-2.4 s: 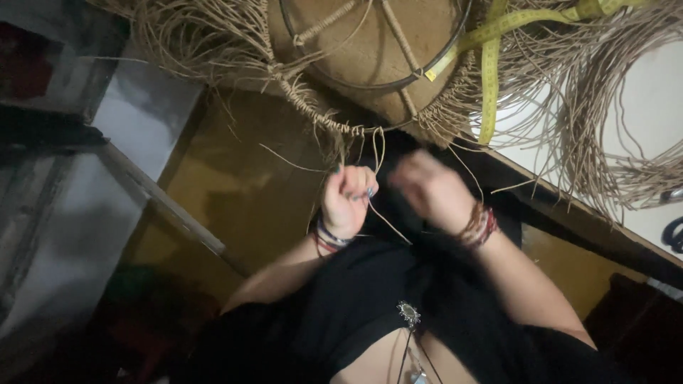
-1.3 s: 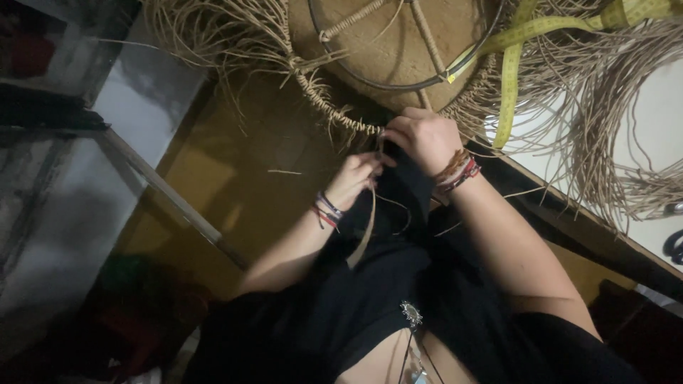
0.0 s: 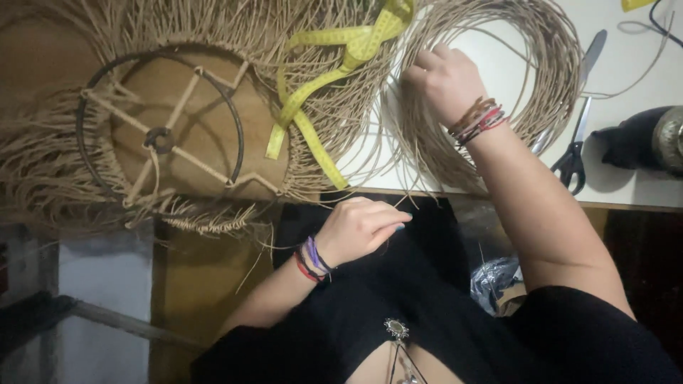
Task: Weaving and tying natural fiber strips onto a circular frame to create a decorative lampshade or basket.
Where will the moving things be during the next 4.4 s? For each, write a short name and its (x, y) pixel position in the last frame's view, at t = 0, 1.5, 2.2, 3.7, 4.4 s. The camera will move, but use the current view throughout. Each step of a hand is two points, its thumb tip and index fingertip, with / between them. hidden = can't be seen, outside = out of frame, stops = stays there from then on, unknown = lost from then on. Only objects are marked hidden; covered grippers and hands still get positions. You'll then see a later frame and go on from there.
tan fiber strand: hidden (418, 254) (418, 271) (260, 289) (283, 272)
left hand: (399, 223)/(409, 219) (394, 199)/(410, 188) (414, 239)/(425, 250) (282, 225)/(262, 202) (305, 254)/(305, 253)
right hand: (420, 72)/(410, 77) (427, 254)/(414, 259) (431, 262)/(418, 273) (313, 231)/(299, 224) (300, 231)/(287, 229)

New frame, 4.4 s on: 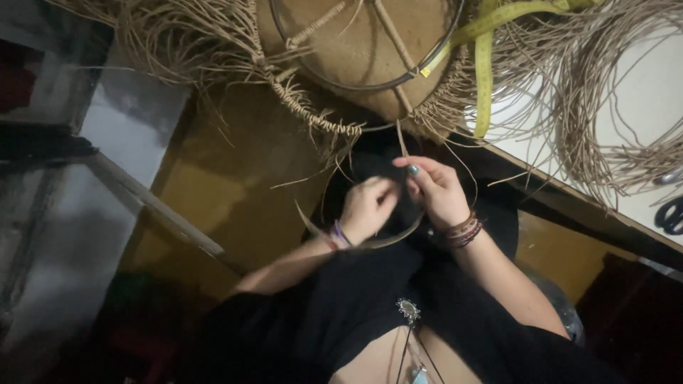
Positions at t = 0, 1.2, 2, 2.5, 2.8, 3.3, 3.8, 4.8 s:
tan fiber strand: (411, 197) (389, 156) (377, 139) (381, 184) (348, 164) (317, 165) stops
tan fiber strand: hidden hidden hidden hidden hidden hidden (611, 170) (507, 223)
left hand: (397, 193)/(399, 193) (376, 155)/(392, 153) (290, 97)/(307, 131) (385, 162)/(386, 166) (353, 180)/(344, 181) (515, 234)/(513, 234) (571, 142)/(588, 130) (505, 159)/(519, 149)
right hand: (414, 167)/(399, 160) (394, 152)/(382, 155) (395, 143)/(401, 156) (372, 173)/(366, 173) (398, 197)/(387, 186) (632, 130)/(622, 92) (625, 188)/(603, 173) (524, 256)/(505, 258)

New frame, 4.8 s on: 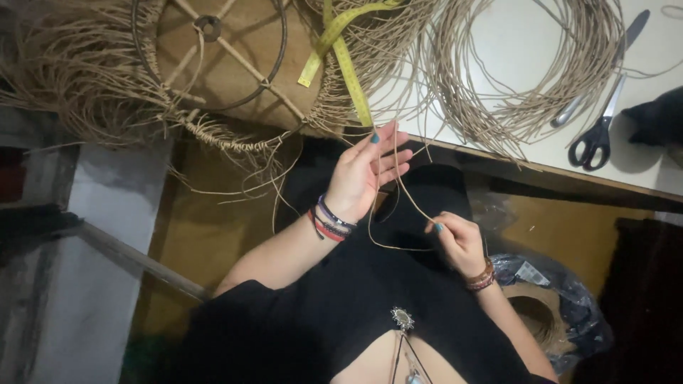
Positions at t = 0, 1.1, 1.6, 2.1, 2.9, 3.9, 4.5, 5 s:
tan fiber strand: (408, 194) (374, 175) (373, 187) (261, 149) (255, 148) (257, 150) (257, 134) (259, 132)
left hand: (378, 136)/(393, 126) (331, 90)/(340, 82) (283, 144)/(302, 173) (313, 160)/(296, 139) (306, 162)/(306, 158) (274, 172)/(285, 160) (219, 122)/(233, 148) (197, 132)/(217, 158)
right hand: (437, 222)/(425, 229) (413, 228)/(410, 231) (429, 218)/(424, 222) (310, 149)/(302, 145) (295, 154)/(301, 120) (308, 159)/(303, 164) (308, 152)/(320, 161) (319, 146)/(327, 156)

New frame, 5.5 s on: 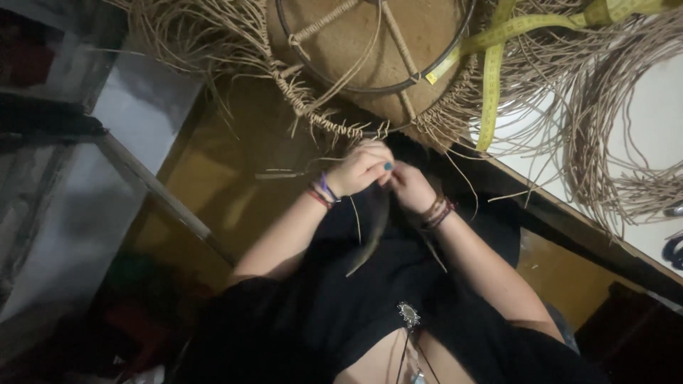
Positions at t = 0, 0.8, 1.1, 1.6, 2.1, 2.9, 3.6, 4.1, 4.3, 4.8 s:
wire lampshade frame with fiber fringe: (370, 45) (365, 40) (368, 41) (364, 45) (366, 34) stops
tan fiber strand: (384, 192) (340, 195) (340, 195) (340, 195) (340, 195) (340, 195) hidden hidden hidden hidden
left hand: (393, 163)/(382, 183) (383, 135)/(382, 126) (393, 133)/(391, 127) (375, 133)/(375, 117) (367, 138)/(366, 131) (332, 113)/(331, 101) (324, 156)/(315, 129) (347, 131)/(327, 125) (352, 134)/(348, 112) (353, 128)/(353, 117)
right hand: (383, 176)/(380, 172) (395, 126)/(400, 121) (399, 130)/(404, 122) (398, 128)/(403, 123) (398, 129)/(402, 122) (401, 131)/(403, 123) (343, 133)/(359, 127) (369, 134)/(373, 128) (371, 135)/(374, 128) (374, 137)/(380, 121)

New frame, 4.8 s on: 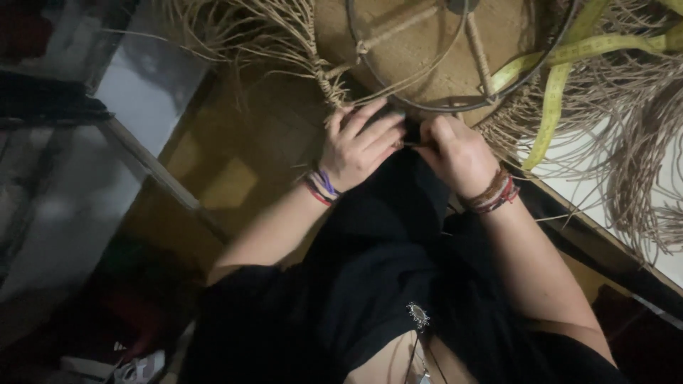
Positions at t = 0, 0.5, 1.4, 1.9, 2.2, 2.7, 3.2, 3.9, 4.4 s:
wire lampshade frame with fiber fringe: (435, 51) (440, 49) (446, 30) stops
tan fiber strand: hidden hidden hidden hidden hidden outside outside (594, 270) (568, 287)
left hand: (402, 143)/(402, 132) (373, 140)/(368, 150) (459, 203)/(470, 201) (649, 244)/(665, 236) (664, 227)/(682, 230) outside outside (602, 189)/(613, 190) (600, 264)/(615, 270)
right hand: (417, 151)/(427, 135) (394, 146)/(406, 140) (484, 213)/(486, 194) outside outside outside outside (599, 305)/(571, 301) (564, 312)/(544, 315)

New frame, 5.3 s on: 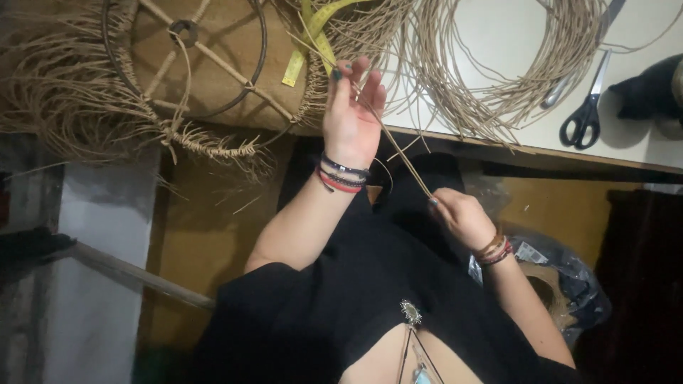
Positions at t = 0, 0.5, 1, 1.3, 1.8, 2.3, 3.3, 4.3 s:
tan fiber strand: (400, 151) (340, 195) (240, 144) (307, 175) (285, 150) (273, 164) (270, 146) (291, 184)
left hand: (340, 73)/(347, 71) (307, 167)/(322, 160) (295, 156)/(269, 135) (301, 188)/(302, 189) (279, 129)/(280, 129) (254, 176)/(264, 164) (177, 128)/(194, 152) (274, 153)/(274, 135)
right hand: (434, 200)/(435, 212) (389, 189)/(378, 189) (270, 133)/(273, 133) (304, 166)/(293, 164) (297, 148)/(287, 143) (287, 161)/(283, 167) (298, 148)/(308, 159) (270, 146)/(261, 137)

